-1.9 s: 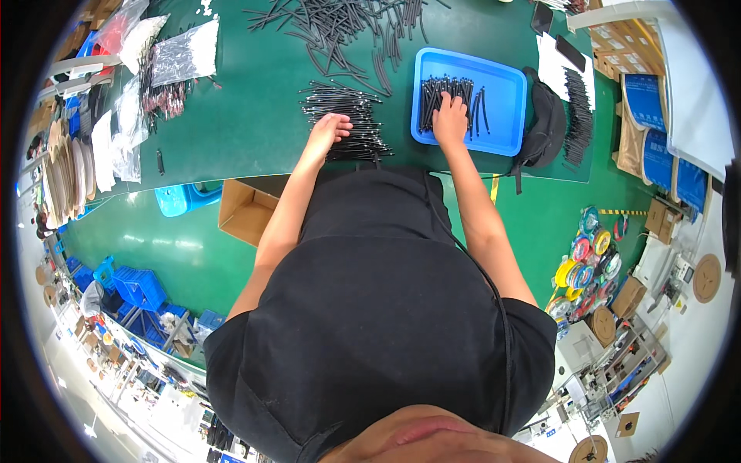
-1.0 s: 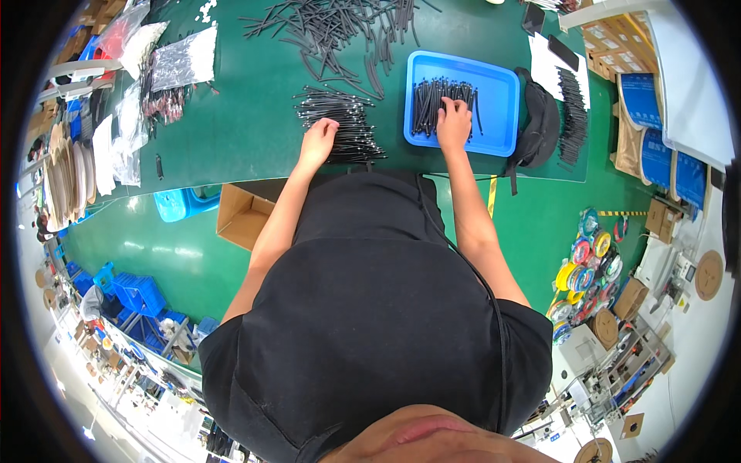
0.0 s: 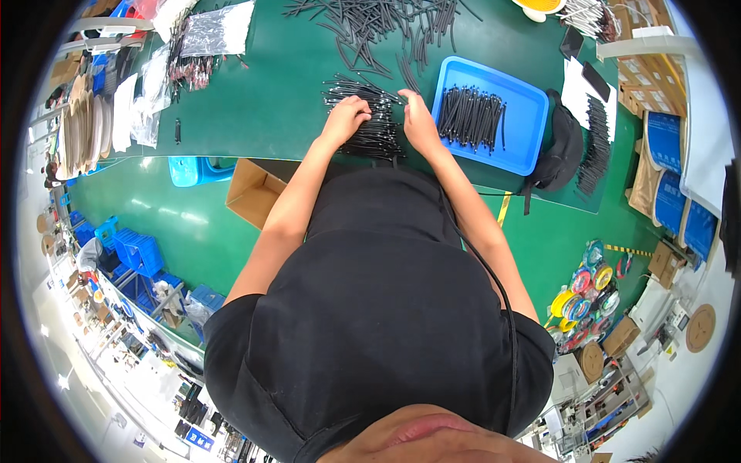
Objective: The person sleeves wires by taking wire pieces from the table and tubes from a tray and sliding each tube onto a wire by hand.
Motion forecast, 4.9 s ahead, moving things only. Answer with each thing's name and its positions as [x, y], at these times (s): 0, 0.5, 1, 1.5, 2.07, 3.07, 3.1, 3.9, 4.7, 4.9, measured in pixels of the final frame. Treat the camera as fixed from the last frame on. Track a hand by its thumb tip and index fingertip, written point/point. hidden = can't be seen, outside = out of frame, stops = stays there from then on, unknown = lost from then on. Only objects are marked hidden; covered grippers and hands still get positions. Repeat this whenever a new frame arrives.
black sleeve tube: [399, 100] [406, 110] [406, 127] [406, 130] [398, 133] [398, 134] [398, 135] [424, 114] hidden hidden
black wire with metal terminals: [370, 109] [387, 112] [395, 126] [402, 129] [393, 132] [393, 134] [393, 134] [420, 110] hidden hidden
black sleeve tube: hidden hidden hidden hidden hidden hidden hidden hidden [409, 66] [404, 90]
left hand: [370, 117]/[369, 111] [379, 116]/[382, 109] [385, 129]/[388, 123] [369, 101]/[375, 98] [384, 94]/[425, 125] [393, 103]/[426, 133] [394, 103]/[427, 133] [379, 93]/[405, 108] [369, 121]/[368, 113] [369, 119]/[367, 114]
right hand: [404, 105]/[403, 94] [413, 116]/[410, 111] [412, 132]/[410, 127] [410, 135]/[408, 131] [401, 139]/[399, 132] [399, 140]/[395, 136] [399, 140]/[395, 137] [429, 119]/[424, 117] [398, 85]/[401, 70] [411, 102]/[407, 87]

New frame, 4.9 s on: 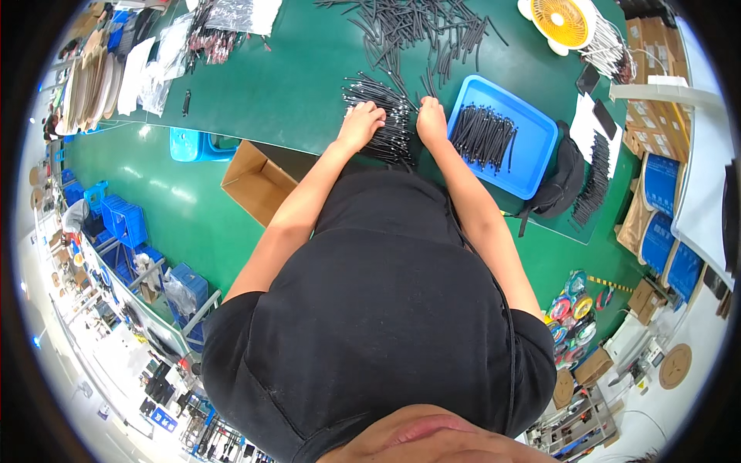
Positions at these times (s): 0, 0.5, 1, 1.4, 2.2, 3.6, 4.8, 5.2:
black sleeve tube: [419, 98] [419, 112] [422, 130] [420, 139] [415, 145] [407, 147] [408, 143] [489, 125]
black wire with metal terminals: [382, 113] [408, 117] [413, 130] [413, 140] [409, 145] [402, 146] [404, 143] [489, 123]
left hand: [382, 122]/[382, 117] [401, 123]/[407, 114] [408, 136]/[412, 129] [408, 144]/[412, 138] [403, 147]/[407, 142] [400, 103]/[437, 131] [406, 107]/[432, 128] [379, 116]/[379, 102]
right hand: [425, 111]/[423, 97] [429, 126]/[427, 115] [429, 141]/[427, 133] [424, 146]/[425, 139] [418, 150]/[417, 144] [410, 153]/[411, 145] [415, 147]/[414, 141] [477, 121]/[493, 115]

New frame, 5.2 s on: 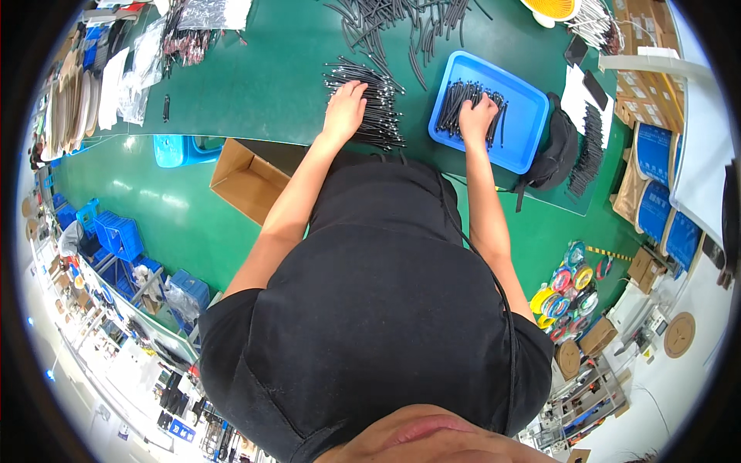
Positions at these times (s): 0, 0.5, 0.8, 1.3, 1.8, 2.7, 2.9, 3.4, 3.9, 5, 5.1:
black sleeve tube: hidden [424, 64] [423, 71] [408, 102] [414, 112] [396, 127] [395, 127] [395, 128] [480, 110] hidden hidden
black wire with metal terminals: hidden hidden [375, 98] [395, 103] [401, 112] [390, 128] [390, 128] [390, 129] [480, 108] hidden hidden
black sleeve tube: hidden hidden hidden [417, 72] [417, 72] [417, 72] [417, 72] [417, 72] [417, 72] [401, 98] [405, 99]
left hand: [365, 99]/[365, 85] [375, 111]/[372, 105] [377, 105]/[375, 101] [388, 105]/[392, 100] [394, 114]/[398, 108] [384, 84]/[431, 112] [384, 85]/[432, 113] [387, 86]/[429, 113] [370, 96]/[368, 85] [387, 98]/[385, 94] [390, 100]/[388, 95]
right hand: [467, 98]/[483, 91] [418, 81]/[420, 76] [424, 79]/[427, 71] [421, 105]/[418, 96] [423, 115]/[422, 109] [398, 136]/[398, 128] [397, 136]/[399, 129] [397, 135]/[398, 128] [471, 106]/[478, 99] [409, 107]/[407, 99] [411, 106]/[409, 100]

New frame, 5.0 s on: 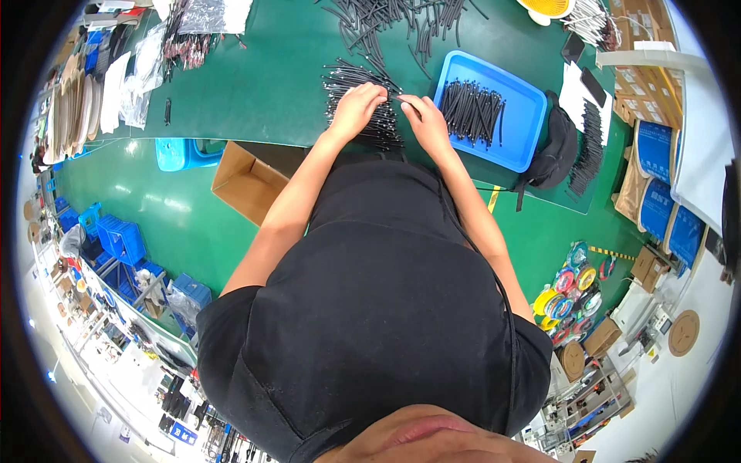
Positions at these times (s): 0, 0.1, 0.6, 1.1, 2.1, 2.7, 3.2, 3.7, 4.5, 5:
black sleeve tube: [398, 98] [402, 99] [397, 112] [399, 116] [389, 122] [462, 105] hidden hidden hidden hidden
black wire with metal terminals: [386, 96] [390, 96] [387, 111] [392, 115] [384, 119] [462, 102] hidden hidden hidden hidden
black sleeve tube: hidden hidden hidden hidden hidden hidden [421, 51] [397, 82] [394, 99] [392, 114]
black wire with metal terminals: hidden hidden hidden hidden hidden hidden hidden [372, 96] [383, 99] [385, 114]
left hand: [384, 99]/[382, 95] [387, 100]/[386, 96] [384, 114]/[390, 99] [379, 109]/[374, 76] [381, 128]/[409, 96] [364, 109]/[374, 88] [374, 112]/[375, 101] [374, 101]/[373, 96] [380, 103]/[379, 98] [386, 116]/[389, 103]
right hand: [407, 107]/[404, 99] [408, 107]/[406, 100] [403, 117]/[402, 111] [404, 118]/[405, 113] [393, 126]/[394, 118] [455, 105]/[460, 99] [412, 71]/[416, 55] [406, 89]/[403, 80] [401, 105]/[400, 101] [393, 121]/[392, 115]

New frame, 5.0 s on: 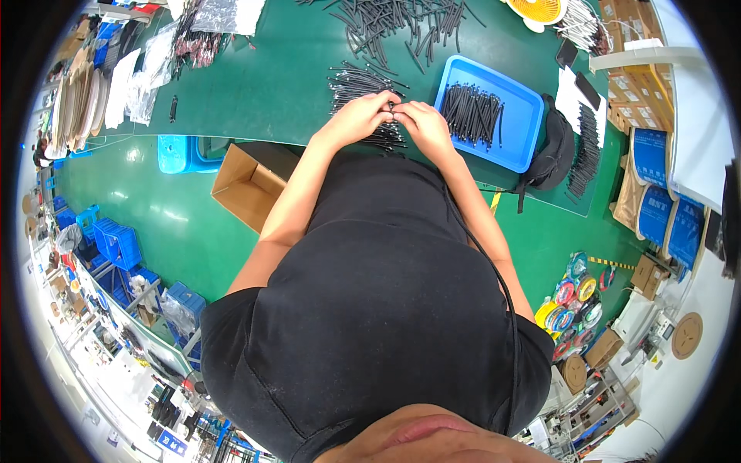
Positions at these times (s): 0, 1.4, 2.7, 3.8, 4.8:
black sleeve tube: hidden hidden [388, 71] [407, 93] [412, 97]
left hand: [390, 111]/[392, 100] [371, 60]/[422, 90] [374, 111]/[376, 100] [382, 90]/[381, 86] [389, 96]/[391, 92]
right hand: [396, 117]/[396, 111] [390, 115]/[389, 109] [388, 81]/[392, 74] [419, 105]/[415, 96] [418, 104]/[416, 98]

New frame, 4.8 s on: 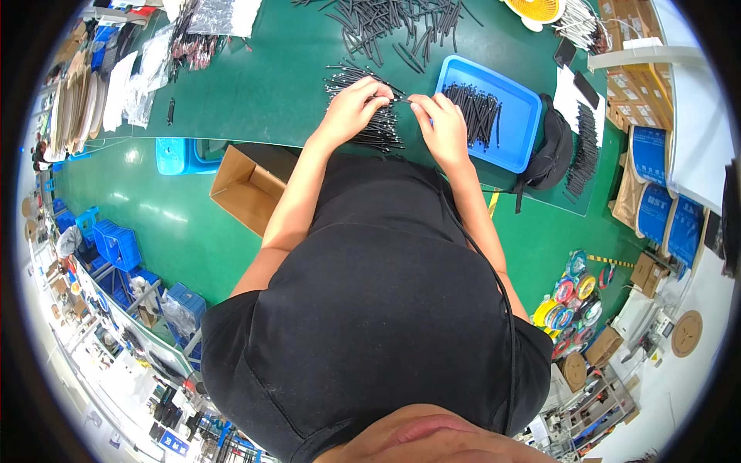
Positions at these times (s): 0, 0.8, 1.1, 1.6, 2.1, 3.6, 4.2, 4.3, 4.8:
black sleeve tube: [408, 100] [399, 111] [394, 119] [396, 110] [383, 112] [412, 140] [412, 141] [412, 141] [473, 113]
black wire with metal terminals: [394, 100] [390, 111] [387, 119] [391, 109] [376, 112] [412, 112] [413, 114] [413, 113] [473, 109]
left hand: [385, 99]/[386, 94] [387, 110]/[386, 107] [384, 114]/[380, 112] [334, 50]/[371, 72] [361, 56]/[413, 89] [411, 113]/[427, 104] [410, 115]/[427, 107] [411, 115]/[426, 105] [369, 113]/[369, 97]
right hand: [414, 107]/[412, 100] [404, 117]/[404, 111] [399, 125]/[398, 119] [401, 117]/[401, 111] [389, 122]/[390, 113] unknown

